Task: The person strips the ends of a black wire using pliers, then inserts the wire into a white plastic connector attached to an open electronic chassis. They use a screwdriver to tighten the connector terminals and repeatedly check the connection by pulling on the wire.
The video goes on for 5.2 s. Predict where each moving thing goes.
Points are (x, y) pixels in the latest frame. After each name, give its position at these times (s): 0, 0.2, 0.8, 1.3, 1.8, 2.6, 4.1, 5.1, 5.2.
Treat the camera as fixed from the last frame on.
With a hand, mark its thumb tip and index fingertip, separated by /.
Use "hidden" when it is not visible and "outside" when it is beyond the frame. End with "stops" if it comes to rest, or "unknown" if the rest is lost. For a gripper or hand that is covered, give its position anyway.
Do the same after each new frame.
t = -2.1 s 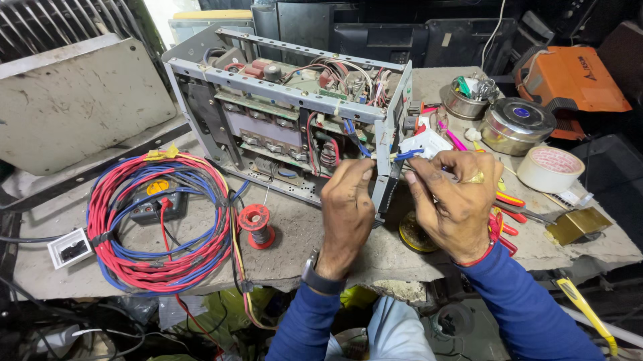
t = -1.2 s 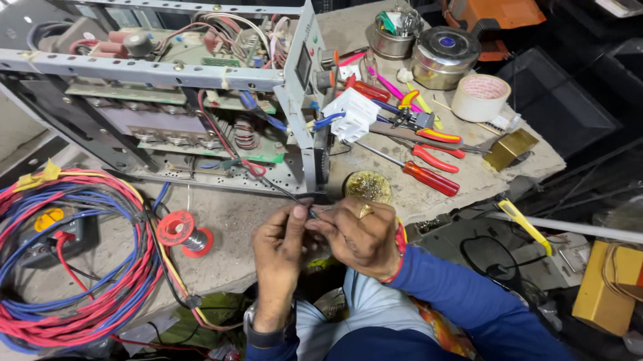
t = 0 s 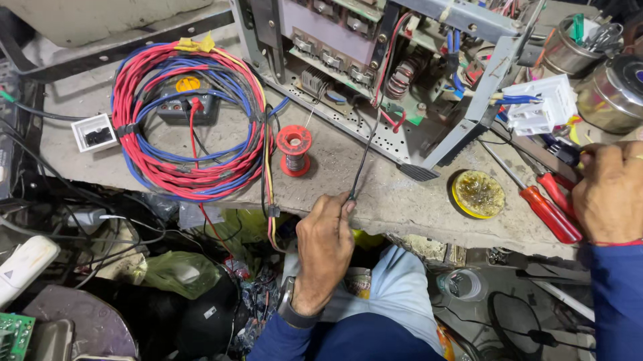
red and yellow handled pliers: (581, 152) (533, 199) (411, 319) (411, 232) (404, 232) (399, 221) (480, 292) (585, 158) (571, 158)
long black wire: (362, 165) (360, 166) (359, 169) (362, 161) (355, 161) (366, 164) (398, 165) (398, 165) (389, 170)
left hand: (350, 204)/(348, 191) (349, 204)/(347, 199) (350, 206)/(344, 199) (354, 206)/(351, 199) (350, 209)/(345, 200) (358, 208)/(356, 198) (339, 224)/(342, 230) (365, 162)/(375, 168) (376, 153)/(386, 163)
right hand: (593, 165)/(591, 165) (596, 173)/(599, 176) (413, 303)/(384, 302) (403, 268)/(391, 194) (405, 260)/(388, 191) (378, 227)/(381, 205) (485, 308)/(459, 242) (554, 158)/(604, 127) (526, 174)/(560, 171)

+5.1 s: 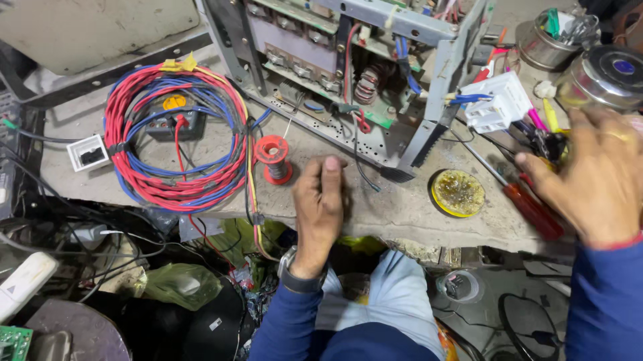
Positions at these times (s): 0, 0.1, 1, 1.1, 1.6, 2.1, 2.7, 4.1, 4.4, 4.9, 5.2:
white plastic connector: (495, 102) (495, 102) (495, 102) (495, 102) (495, 102) (495, 102) (495, 102) (496, 69) (497, 76) (489, 70) (491, 69)
red and yellow handled pliers: (558, 148) (538, 153) stops
long black wire: (360, 167) (362, 170) (345, 136) (359, 135) (355, 153) (356, 155) (375, 131) (416, 86) (423, 96) (420, 87) (410, 90)
left hand: (339, 164)/(351, 169) (350, 155)/(363, 164) (355, 144)/(362, 157) (361, 152)/(365, 165) (358, 158)/(368, 168) (367, 160)/(372, 166) (365, 164)/(385, 135) (406, 100)/(421, 84) (426, 94)/(425, 90) (420, 95)/(421, 85) (415, 93)/(396, 58)
right hand: (520, 149)/(563, 117) (488, 166)/(519, 161) (385, 246)/(389, 260) (417, 241)/(412, 232) (389, 200)/(394, 181) (387, 191)/(391, 185) (469, 163)/(491, 140) (497, 96)/(541, 42) (499, 98)/(548, 51) (501, 95)/(530, 39) (515, 86)/(538, 33)

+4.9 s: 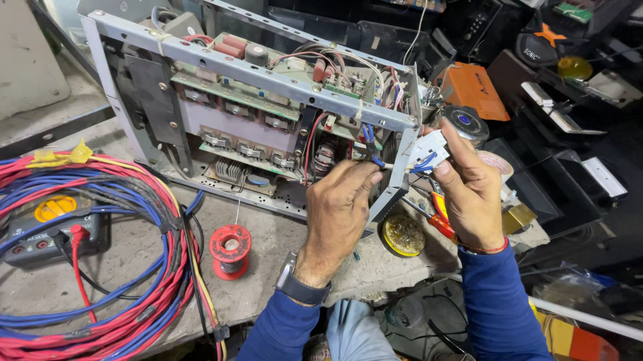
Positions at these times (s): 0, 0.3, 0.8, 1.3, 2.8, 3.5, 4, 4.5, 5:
white plastic connector: (429, 152) (430, 151) (432, 150) (428, 147) (436, 152) (432, 161) (449, 175) stops
long black wire: (380, 170) (376, 176) (369, 186) (365, 174) (379, 166) (376, 193) hidden hidden hidden
short thin black wire: hidden hidden hidden hidden hidden (414, 188) (432, 210) (413, 205) (452, 221)
left hand: (377, 175)/(375, 166) (390, 182)/(373, 156) (367, 197)/(360, 172) (371, 169)/(365, 174) (382, 167)/(388, 177) (355, 225)/(346, 207) (426, 234)/(439, 211) (403, 246)/(401, 236) (438, 251)/(457, 216)
right hand: (436, 167)/(443, 125) (444, 161)/(447, 121) (448, 153)/(436, 120) (440, 155)/(450, 118) (440, 171)/(460, 139) (423, 191)/(420, 188) (432, 216)/(425, 214) (430, 221)/(423, 216) (457, 236)/(465, 233)

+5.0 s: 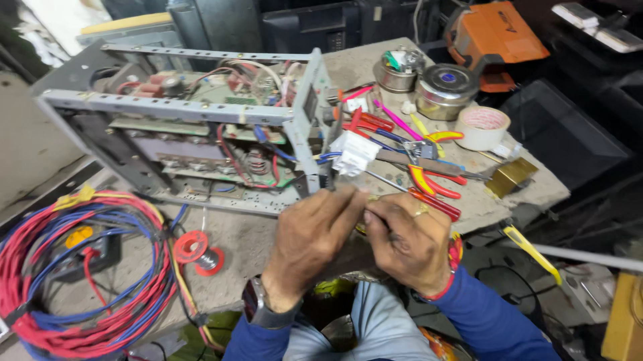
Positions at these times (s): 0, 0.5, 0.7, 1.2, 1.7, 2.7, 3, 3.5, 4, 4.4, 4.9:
red and yellow handled pliers: (424, 158) (417, 158) (415, 166) (431, 182) (399, 212) (396, 203) (394, 204) (411, 190) (419, 162) (435, 163) (435, 163)
short thin black wire: (366, 197) (347, 177) (345, 177) (366, 171) (363, 174) (366, 165) (368, 165) (366, 164) (335, 188) (324, 207) (334, 198)
left hand: (355, 229)/(362, 191) (339, 208)/(354, 178) (344, 201)/(350, 177) (359, 182)/(357, 168) (359, 182)/(359, 171) (362, 171)/(361, 164) (365, 169)/(360, 163) (365, 169)/(360, 162) (327, 202)/(321, 188) (328, 215)/(316, 212) (320, 200)/(324, 205)
right hand: (372, 211)/(376, 207) (405, 179)/(432, 122) (404, 197)/(417, 137) (420, 182)/(427, 135) (385, 227)/(384, 179) (387, 231)/(378, 196) (385, 230)/(373, 197) (391, 214)/(396, 190) (403, 168)/(430, 129) (343, 214)/(329, 195) (340, 200)/(341, 190)

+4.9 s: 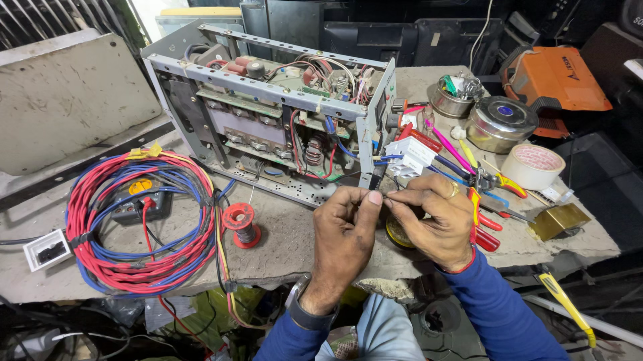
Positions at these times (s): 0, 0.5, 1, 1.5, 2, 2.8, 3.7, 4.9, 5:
white plastic connector: (410, 157) (410, 157) (410, 157) (410, 157) (410, 157) (410, 157) (410, 157) (404, 142) (402, 143)
long black wire: hidden hidden hidden hidden (357, 169) (351, 158) (342, 191) (343, 168) (345, 169)
short thin black wire: (388, 197) (388, 199) (386, 200) (383, 195) (395, 178) (389, 161) (367, 180) (392, 166) (390, 166)
left hand: (375, 195)/(376, 202) (371, 217)/(381, 194) (380, 205)/(375, 202) (379, 200)/(367, 217) (351, 177)/(347, 165) (348, 161)/(354, 156) (339, 189)/(334, 184) (331, 177)/(339, 166) (336, 178)/(344, 168)
right hand: (392, 199)/(397, 190) (391, 208)/(393, 196) (390, 205)/(395, 196) (396, 210)/(389, 196) (405, 189)/(411, 182) (406, 169)/(408, 163) (378, 189)/(381, 179) (419, 168)/(419, 158) (413, 166)/(412, 157)

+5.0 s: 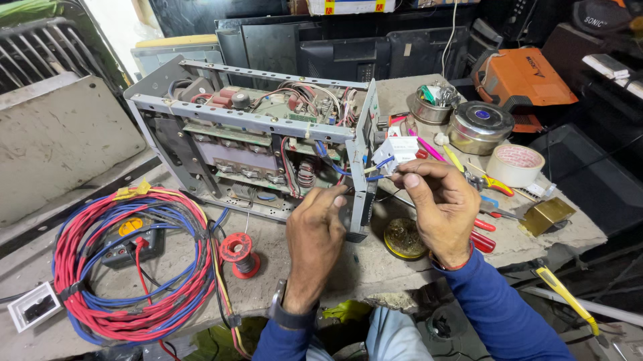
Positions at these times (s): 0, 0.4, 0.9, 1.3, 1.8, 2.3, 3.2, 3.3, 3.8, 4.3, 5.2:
white plastic connector: (397, 154) (402, 156) (400, 143) (406, 135) (402, 157) (396, 154) (415, 144) (413, 139) (417, 137) (410, 144) (398, 150)
long black wire: (344, 185) (353, 179) (349, 172) (351, 172) (349, 178) (334, 165) (334, 162) (337, 164) (335, 162) (330, 164) (346, 175)
left hand: (336, 194)/(342, 184) (345, 181)/(353, 174) (346, 169)/(352, 173) (352, 176)/(356, 173) (349, 181)/(351, 175) (338, 168)/(342, 166) (343, 160)/(336, 172) (347, 165)/(335, 180) (338, 167)/(333, 174) (338, 169)/(329, 157) (343, 181)/(350, 169)
right hand: (410, 176)/(409, 167) (392, 182)/(396, 173) (390, 173)/(391, 166) (388, 166)/(390, 157) (406, 186)/(418, 169) (391, 178)/(394, 135) (417, 162)/(416, 133) (417, 158)/(417, 125) (417, 156)/(423, 125) (406, 163)/(426, 124) (394, 180)/(399, 170)

